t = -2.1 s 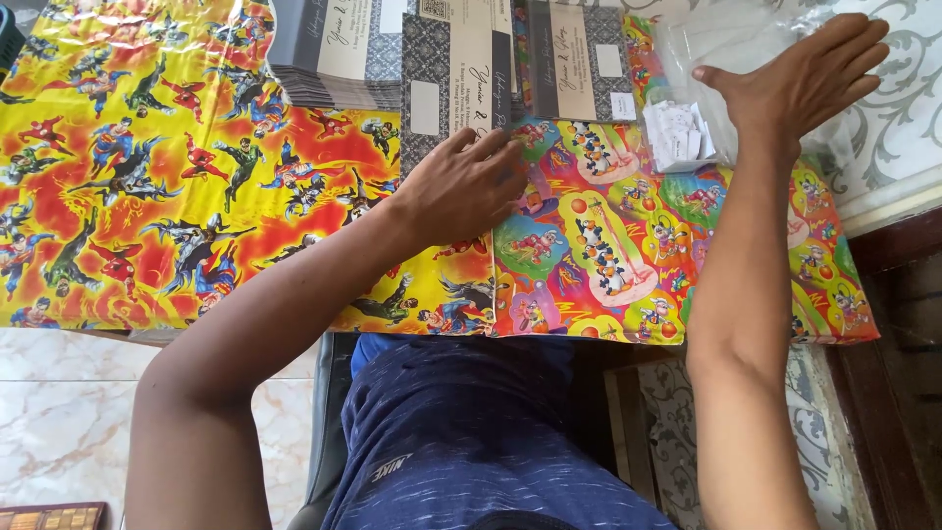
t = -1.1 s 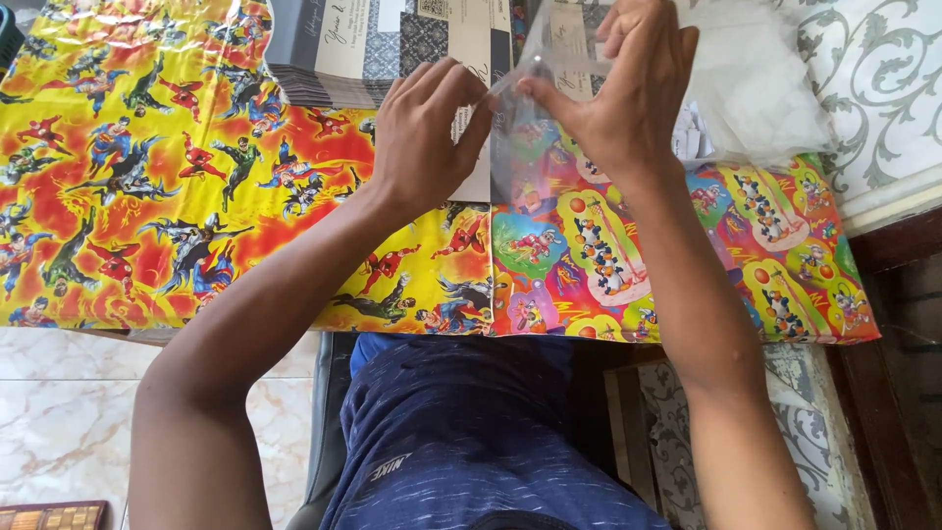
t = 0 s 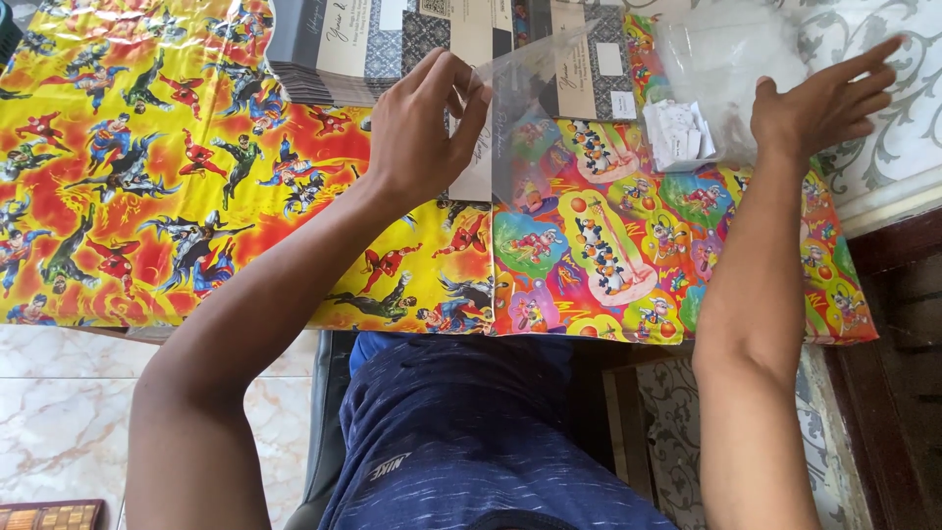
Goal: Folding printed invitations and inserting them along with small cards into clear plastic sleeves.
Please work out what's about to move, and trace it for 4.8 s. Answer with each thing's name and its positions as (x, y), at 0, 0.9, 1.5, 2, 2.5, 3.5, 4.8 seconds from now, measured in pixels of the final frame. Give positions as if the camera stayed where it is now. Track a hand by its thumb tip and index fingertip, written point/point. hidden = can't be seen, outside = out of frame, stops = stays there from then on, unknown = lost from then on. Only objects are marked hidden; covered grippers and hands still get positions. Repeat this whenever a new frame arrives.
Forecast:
clear plastic sleeve: (523, 103) (509, 123) (513, 127) (520, 127) (518, 126) (480, 122) (446, 128)
left hand: (488, 89)/(471, 100) (496, 93)/(474, 112) (504, 99)/(473, 121) (477, 134)/(501, 111) (461, 107)/(483, 82) (488, 67)/outside (489, 62)/(466, 71)
right hand: (767, 76)/(906, 43) (505, 112)/(540, 47) (500, 103)/(529, 87) (526, 82)/(548, 58) (534, 75)/(554, 46) (512, 96)/(520, 104) (524, 89)/(521, 83)

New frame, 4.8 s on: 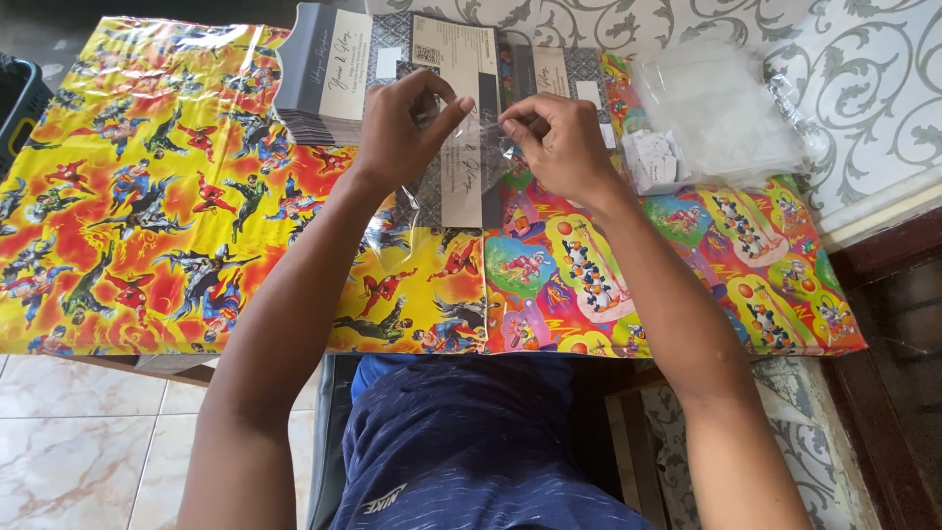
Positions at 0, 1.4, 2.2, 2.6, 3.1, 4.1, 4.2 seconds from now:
clear plastic sleeve: (434, 162) (420, 168) (392, 159) (390, 159) (392, 165) (409, 173) (409, 172)
left hand: (470, 103)/(450, 111) (471, 119)/(443, 105) (438, 78)/(422, 92) (433, 74)/(418, 92) (432, 79)/(412, 86) (472, 135)/(447, 79) (469, 139)/(449, 80)
right hand: (504, 125)/(501, 120) (488, 136)/(491, 134) (470, 173)/(489, 143) (471, 164)/(480, 146) (475, 168)/(474, 152) (489, 140)/(498, 126) (492, 137)/(500, 126)

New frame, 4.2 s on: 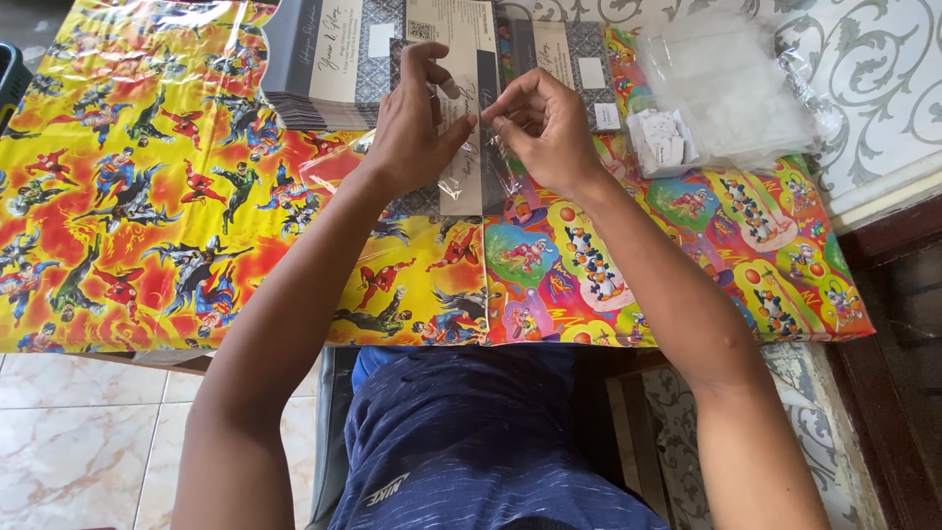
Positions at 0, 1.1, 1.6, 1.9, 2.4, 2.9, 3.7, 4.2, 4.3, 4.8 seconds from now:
clear plastic sleeve: (405, 159) (367, 143) (367, 140) (367, 141) (371, 139) (372, 133) (365, 136) (360, 131) (356, 127) (358, 118)
folded gray and cream invitation: (449, 131) (449, 131) (449, 131) (449, 131) (449, 131) (449, 131) (449, 131) (449, 131) (449, 129) (484, 90)
left hand: (467, 122)/(444, 59) (438, 118)/(447, 85) (446, 108)/(449, 80) (439, 112)/(440, 82) (438, 109)/(438, 76) (431, 106)/(436, 66) (402, 89)/(410, 49) (411, 94)/(415, 42) (418, 100)/(418, 45) (417, 107)/(423, 50)
right hand: (491, 120)/(500, 108) (478, 147)/(471, 120) (474, 135)/(469, 123) (470, 152)/(469, 118) (469, 157)/(475, 121) (466, 156)/(475, 120) (475, 136)/(482, 106) (496, 109)/(499, 103) (491, 121)/(509, 119) (555, 84)/(546, 74)

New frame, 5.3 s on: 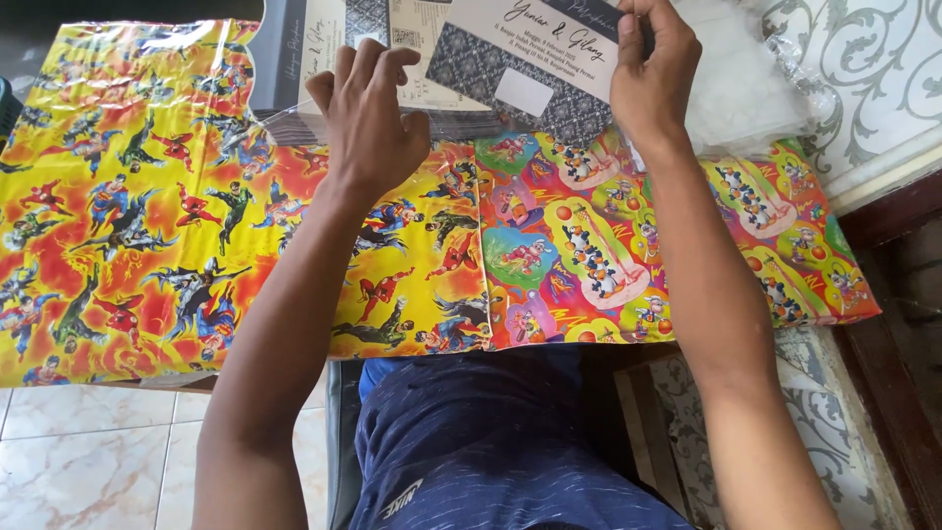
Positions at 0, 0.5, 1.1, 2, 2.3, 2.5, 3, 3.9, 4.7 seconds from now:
clear plastic sleeve: (350, 130) (347, 134) (342, 129) (343, 136) (346, 137) (347, 133) (368, 142) (388, 139) (397, 142)
folded gray and cream invitation: (530, 62) (507, 96) (512, 105) (508, 135) (507, 141) (510, 135) (532, 127) stops
left hand: (407, 121)/(411, 64) (420, 123)/(418, 74) (419, 122)/(418, 66) (425, 130)/(435, 74) (459, 136)/(465, 78) (481, 142)/(439, 34) (472, 204)/(453, 61) (488, 206)/(472, 73) (504, 206)/(472, 66)
right hand: (632, 14)/(620, 21) (581, 31)/(573, 44) (583, 39)/(570, 42) (564, 78)/(548, 69) (561, 77)/(545, 77) (564, 71)/(551, 69) (590, 56)/(577, 58) (579, 59)/(561, 63) (580, 60)/(562, 60)

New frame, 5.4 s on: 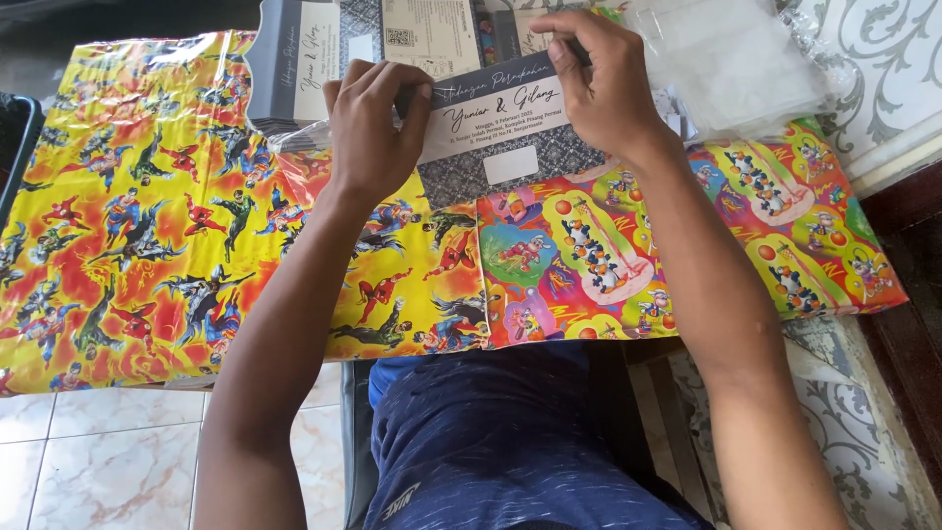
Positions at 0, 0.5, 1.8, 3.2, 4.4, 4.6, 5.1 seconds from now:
clear plastic sleeve: (361, 159) (349, 143) (364, 113) (404, 111) (410, 131) (410, 132) (413, 151)
folded gray and cream invitation: (505, 128) (478, 113) (459, 79) (435, 89) (413, 126) (413, 128) (413, 150)
left hand: (425, 88)/(429, 90) (405, 68)/(412, 73) (474, 155)/(428, 35) (487, 155)/(426, 39) (488, 168)/(445, 52) (489, 166)/(445, 51) (420, 83)/(397, 38)
right hand: (552, 41)/(531, 25) (546, 49)/outside (549, 28)/outside (524, 54)/(530, 39) (496, 93)/(491, 84) (494, 97)/(488, 87) (490, 99)/(488, 90)

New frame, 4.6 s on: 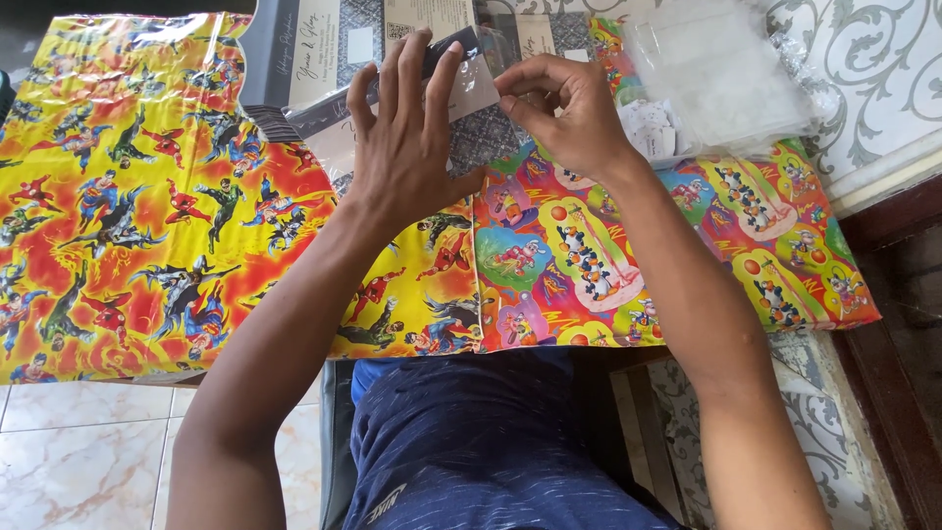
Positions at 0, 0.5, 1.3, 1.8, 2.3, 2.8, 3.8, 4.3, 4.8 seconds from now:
clear plastic sleeve: (412, 130) (415, 149) (406, 156) stops
folded gray and cream invitation: (415, 125) (415, 147) (406, 156) stops
small white card: hidden hidden hidden hidden (666, 135) (666, 107) (504, 128) (488, 139) (468, 168)
left hand: (488, 169)/(453, 50) (427, 80)/(406, 33) (432, 89)/(417, 75) (427, 90)/(423, 89) (428, 90)/(428, 89) (429, 91)/(429, 92) (430, 90)/(424, 91) (430, 88)/(423, 91) (420, 81)/(415, 85)
right hand: (499, 100)/(494, 89) (495, 101)/(494, 93) (628, 45)/(625, 44) (641, 156)/(673, 135) (664, 148)/(666, 134) (680, 95)/(678, 105) (502, 119)/(501, 99) (498, 126)/(495, 103) (486, 137)/(496, 111)

